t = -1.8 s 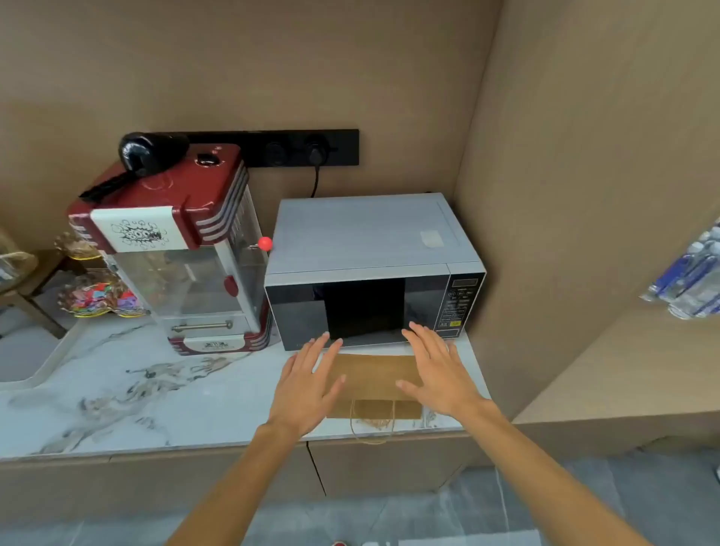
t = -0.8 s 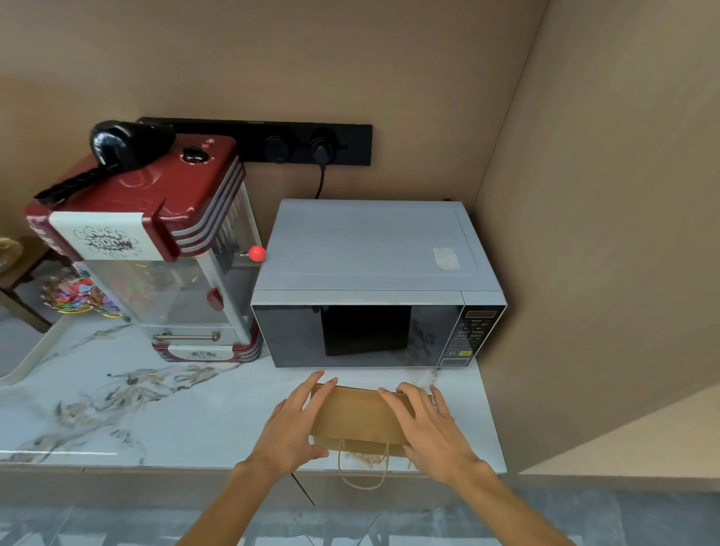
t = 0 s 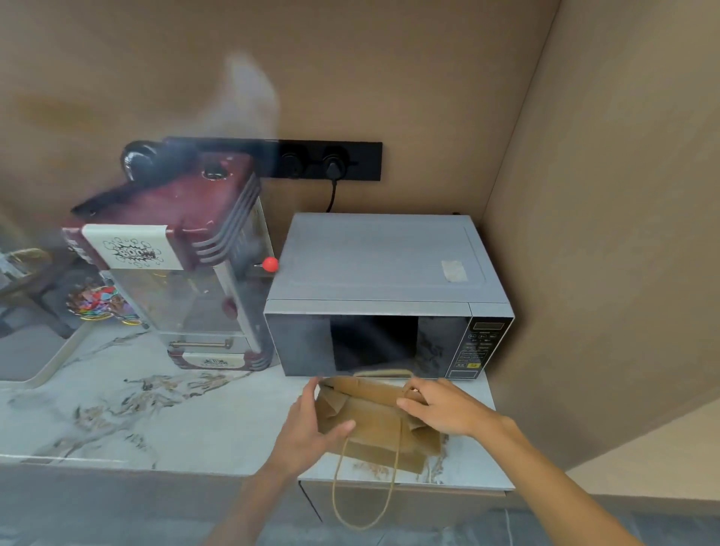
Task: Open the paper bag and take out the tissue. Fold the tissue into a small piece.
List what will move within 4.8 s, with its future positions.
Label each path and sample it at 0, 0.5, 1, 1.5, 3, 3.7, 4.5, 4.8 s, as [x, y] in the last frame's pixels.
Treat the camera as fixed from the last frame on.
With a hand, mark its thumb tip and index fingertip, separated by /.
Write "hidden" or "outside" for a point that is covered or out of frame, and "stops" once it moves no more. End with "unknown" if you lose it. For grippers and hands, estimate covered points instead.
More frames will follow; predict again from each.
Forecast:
brown paper bag: [377, 426] [380, 420] [371, 416] [378, 422] [390, 414] [395, 431] [454, 383] [454, 383]
white tissue: hidden hidden hidden [362, 415] [372, 437] [406, 392] [469, 254] [457, 253]
left hand: [355, 423]/[322, 379] [342, 386]/[337, 402] [336, 386]/[340, 396] [325, 393]/[329, 396] [323, 423]/[325, 381] [344, 407]/[336, 373] [415, 264]/[392, 259] [402, 253]/[409, 247]
right hand: [399, 400]/[405, 406] [397, 387]/[425, 391] [390, 385]/[396, 395] [390, 407]/[382, 395] [384, 443]/[384, 443] [419, 374]/[415, 381] [506, 211]/[479, 207] [519, 211]/[498, 210]

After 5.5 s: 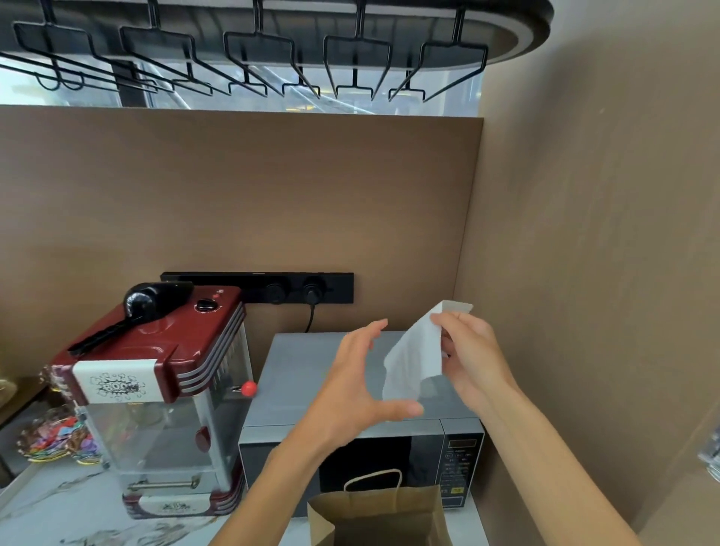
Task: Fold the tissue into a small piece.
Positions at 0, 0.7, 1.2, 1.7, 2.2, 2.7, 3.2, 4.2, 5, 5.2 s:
white tissue: [416, 353] [388, 359] [371, 352] [375, 349] [410, 343] [398, 339] [366, 369] [372, 375] [376, 364] [378, 362]
left hand: [426, 412]/[391, 320] [370, 338]/[391, 344] [349, 326]/[366, 326] [338, 328]/[355, 333] [347, 342]/[333, 330] [350, 353]/[385, 328] [359, 337]/[374, 334] [333, 350]/[346, 355] [333, 341]/[347, 346] [336, 347]/[346, 343]
right hand: [431, 319]/[435, 332] [428, 299]/[425, 305] [405, 346]/[392, 342] [415, 334]/[407, 329] [418, 314]/[419, 322] [402, 293]/[405, 310] [401, 329]/[392, 323] [401, 342]/[391, 348] [414, 354]/[407, 335] [415, 349]/[409, 334]

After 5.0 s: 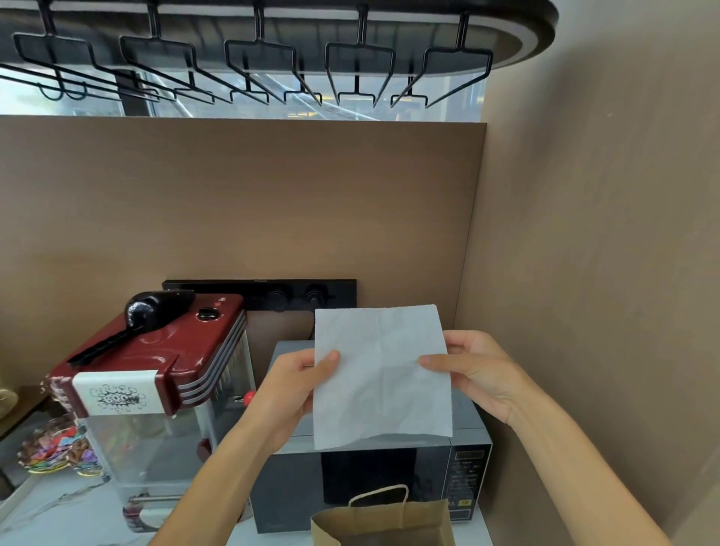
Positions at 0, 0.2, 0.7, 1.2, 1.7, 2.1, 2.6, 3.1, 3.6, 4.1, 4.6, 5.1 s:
white tissue: [381, 376] [383, 374] [380, 358] [389, 376] [390, 373] [388, 397] [400, 374] [387, 356] [378, 360] [377, 359] [382, 363] [383, 362]
left hand: [337, 352]/[351, 357] [340, 358]/[350, 354] [333, 364]/[342, 344] [327, 361]/[328, 360] [335, 336]/[338, 337] [362, 336]/[361, 335] [344, 302]/[350, 309] [364, 333]/[362, 318] [370, 342]/[362, 321] [357, 336]/[346, 320] [366, 340]/[378, 354] [363, 335]/[371, 335]
right hand: [420, 365]/[412, 345] [421, 360]/[414, 344] [434, 360]/[426, 344] [448, 350]/[440, 346] [440, 320]/[436, 326] [401, 343]/[390, 348] [398, 339]/[401, 353] [402, 325]/[400, 328] [401, 349]/[394, 329] [403, 328]/[400, 332] [399, 331]/[395, 320] [403, 333]/[395, 331]

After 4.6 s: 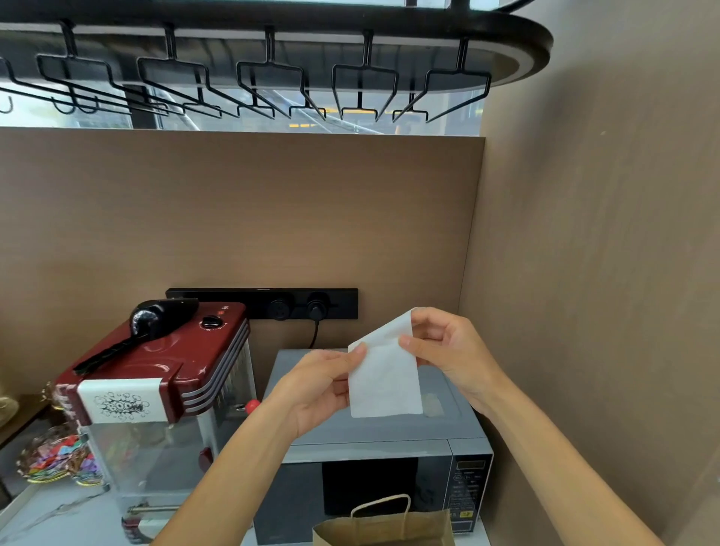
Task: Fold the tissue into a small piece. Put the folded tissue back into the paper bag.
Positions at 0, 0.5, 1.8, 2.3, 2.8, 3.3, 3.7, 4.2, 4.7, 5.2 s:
white tissue: [385, 371] [386, 371] [391, 375] [387, 377] [384, 384] [376, 375] [391, 368] [387, 368] [389, 388] [395, 430]
left hand: [369, 349]/[380, 363] [366, 344]/[374, 344] [359, 361]/[368, 362] [373, 341]/[379, 345] [370, 346]/[373, 346] [359, 342]/[363, 347] [375, 332]/[370, 332] [377, 332]/[370, 368] [371, 350]/[363, 386] [379, 391]/[383, 409]
right hand: [401, 340]/[397, 329] [405, 342]/[397, 340] [402, 341]/[397, 349] [396, 344]/[393, 349] [389, 352]/[384, 356] [409, 329]/[404, 334] [395, 336]/[389, 341] [387, 332]/[385, 357] [404, 345]/[406, 384] [395, 400]/[385, 408]

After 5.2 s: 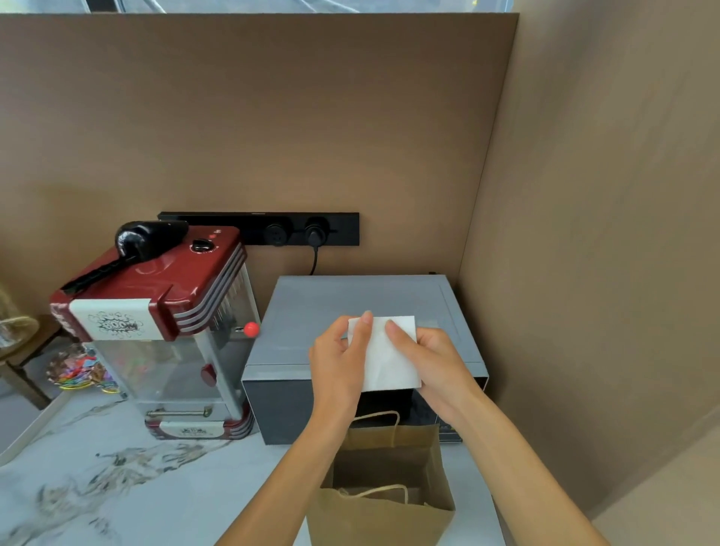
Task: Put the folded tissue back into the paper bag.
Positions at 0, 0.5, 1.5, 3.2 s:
brown paper bag: [380, 490] [380, 490] [362, 469] [361, 458]
white tissue: [385, 352] [435, 399] [398, 486] hidden
left hand: [369, 314]/[374, 332] [341, 380]/[353, 391] [313, 492]/[333, 459] [321, 453]/[295, 443]
right hand: [386, 323]/[376, 331] [440, 372]/[427, 378] [398, 456]/[399, 469] [388, 480]/[389, 478]

